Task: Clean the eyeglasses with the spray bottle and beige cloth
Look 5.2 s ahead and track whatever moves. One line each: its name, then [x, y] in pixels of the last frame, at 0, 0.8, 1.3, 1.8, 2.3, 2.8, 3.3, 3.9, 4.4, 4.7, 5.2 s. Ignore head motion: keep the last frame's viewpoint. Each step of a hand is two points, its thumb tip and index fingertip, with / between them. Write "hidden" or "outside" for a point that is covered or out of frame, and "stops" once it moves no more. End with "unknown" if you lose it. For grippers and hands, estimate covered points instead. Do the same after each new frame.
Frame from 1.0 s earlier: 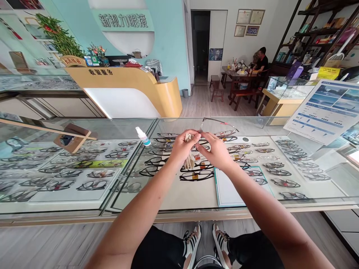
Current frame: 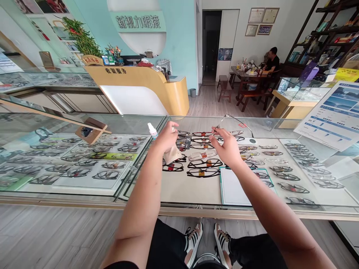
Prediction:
thin metal-framed eyeglasses: [220, 127] [221, 127] [221, 125] [213, 128] [208, 133] [214, 128] [216, 126] [217, 127] [218, 126] stops
small white spray bottle with blue label: [153, 132] [152, 130] [162, 118] [192, 134] [196, 133] [198, 135] [199, 135] [154, 123] [152, 129] [153, 130] [153, 133]
left hand: [176, 136]/[179, 127] [160, 133]/[148, 126] [169, 116]/[164, 113] [185, 114]/[193, 136] [197, 123]/[199, 135] [200, 127]/[200, 140] [200, 128]/[200, 140] [160, 124]/[157, 121] [159, 130]/[147, 124] [164, 124]/[157, 116] [172, 149]/[167, 144]
right hand: [210, 136]/[209, 130] [213, 136]/[212, 132] [215, 134]/[212, 131] [210, 135]/[205, 136] [207, 138]/[199, 142] [213, 132]/[204, 135] [216, 129]/[207, 132] [217, 129]/[210, 132] [218, 129]/[210, 131] stops

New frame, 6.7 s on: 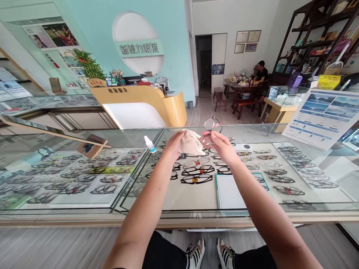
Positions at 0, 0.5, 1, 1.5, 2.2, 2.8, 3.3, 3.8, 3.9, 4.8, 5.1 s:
thin metal-framed eyeglasses: [209, 132] [207, 133] [205, 136] [198, 142] [200, 141] [199, 142] [200, 144] [197, 146] [197, 147] [199, 149] [198, 146]
beige cleaning cloth: [191, 143] [190, 145] [188, 148] [185, 148] [184, 143] [190, 137] [195, 137] [194, 139] stops
left hand: [187, 129]/[185, 133] [190, 131]/[184, 138] [190, 133]/[186, 138] [184, 130]/[181, 137] [183, 130]/[180, 137] [200, 136]/[193, 142] [199, 137]/[195, 136] [199, 140]/[195, 145] [199, 140]/[197, 143] [194, 136]/[193, 147] [197, 143]/[198, 142]
right hand: [211, 133]/[202, 136] [209, 136]/[201, 139] [207, 137]/[201, 141] [200, 143]/[195, 150] [201, 142]/[196, 148] [197, 144]/[194, 153] [195, 145]/[194, 154] [198, 147]/[195, 156] [198, 148]/[194, 156] [200, 149]/[197, 160] [204, 146]/[200, 157]

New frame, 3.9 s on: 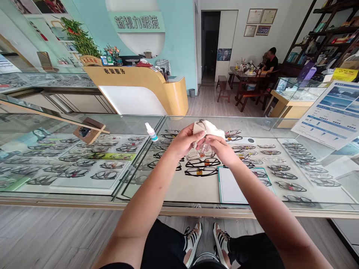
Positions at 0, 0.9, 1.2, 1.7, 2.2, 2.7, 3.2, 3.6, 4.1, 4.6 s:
beige cleaning cloth: [207, 131] [205, 134] [203, 133] [203, 132] [201, 134] [202, 133] [203, 132] [201, 133] [203, 132] [200, 135]
left hand: [207, 132]/[203, 134] [201, 126]/[198, 138] [204, 134]/[203, 133] [210, 138]/[205, 133] [207, 130]/[202, 136] [201, 128]/[203, 134] [209, 137]/[206, 132] [210, 136]/[204, 135] [203, 130]/[202, 133] [204, 127]/[201, 134]
right hand: [204, 139]/[200, 148] [207, 141]/[202, 152] [210, 138]/[205, 150] [208, 138]/[203, 150] [206, 141]/[201, 151] [209, 139]/[205, 150] [209, 138]/[205, 147] [206, 139]/[203, 150] [211, 136]/[207, 146] [204, 140]/[201, 151]

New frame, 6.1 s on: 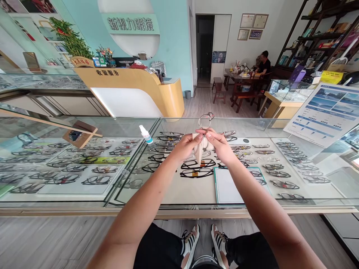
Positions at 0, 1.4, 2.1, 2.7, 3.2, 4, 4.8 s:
thin metal-framed eyeglasses: [205, 127] [206, 128] [209, 126] [209, 127] [207, 127] [218, 123] [205, 135]
beige cleaning cloth: [200, 146] [204, 146] [207, 146] [206, 148] [206, 148] [192, 136] [192, 137]
left hand: [203, 135]/[198, 146] [212, 140]/[210, 140] [211, 146]/[214, 138] [205, 135]/[205, 144] [214, 145]/[209, 145] [190, 122]/[194, 124] [205, 138]/[201, 122]
right hand: [206, 133]/[195, 135] [206, 132]/[197, 132] [211, 132]/[204, 131] [208, 133]/[199, 132] [207, 133]/[199, 133] [218, 123]/[211, 124] [210, 136]/[207, 146]

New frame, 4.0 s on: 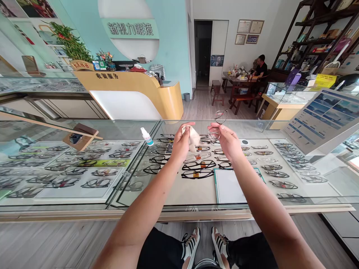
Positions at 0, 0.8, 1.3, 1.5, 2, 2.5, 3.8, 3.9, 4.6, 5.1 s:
thin metal-framed eyeglasses: [217, 125] [205, 136] [206, 137] [207, 136] [197, 126] [202, 112] [215, 83] stops
beige cleaning cloth: [192, 137] [192, 138] [192, 139] [192, 139] [179, 136] [180, 125] [186, 103] stops
left hand: [190, 124]/[194, 126] [205, 139]/[201, 124] [207, 141]/[200, 125] [205, 139]/[198, 124] [193, 130]/[178, 121] [198, 118]/[178, 107] [208, 94]/[186, 73] [208, 94]/[186, 72] [208, 96]/[188, 72] [208, 96]/[189, 71]
right hand: [218, 125]/[211, 126] [210, 138]/[207, 147] [210, 138]/[209, 148] [210, 133]/[208, 144] [205, 136]/[214, 121] [212, 121]/[222, 105] [230, 98]/[237, 77] [230, 98]/[236, 76] [229, 98]/[235, 79] [228, 100]/[234, 82]

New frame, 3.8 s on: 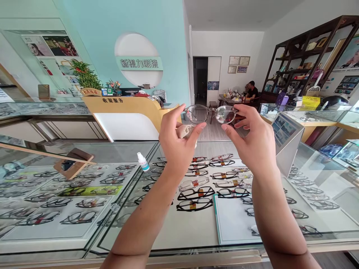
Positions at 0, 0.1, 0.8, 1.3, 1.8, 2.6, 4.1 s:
right hand: [226, 126]/[231, 108] [226, 126]/[230, 107] [225, 126]/[230, 109] [225, 127]/[229, 112] [224, 126]/[229, 109] [227, 125]/[234, 101] [224, 128]/[228, 110]

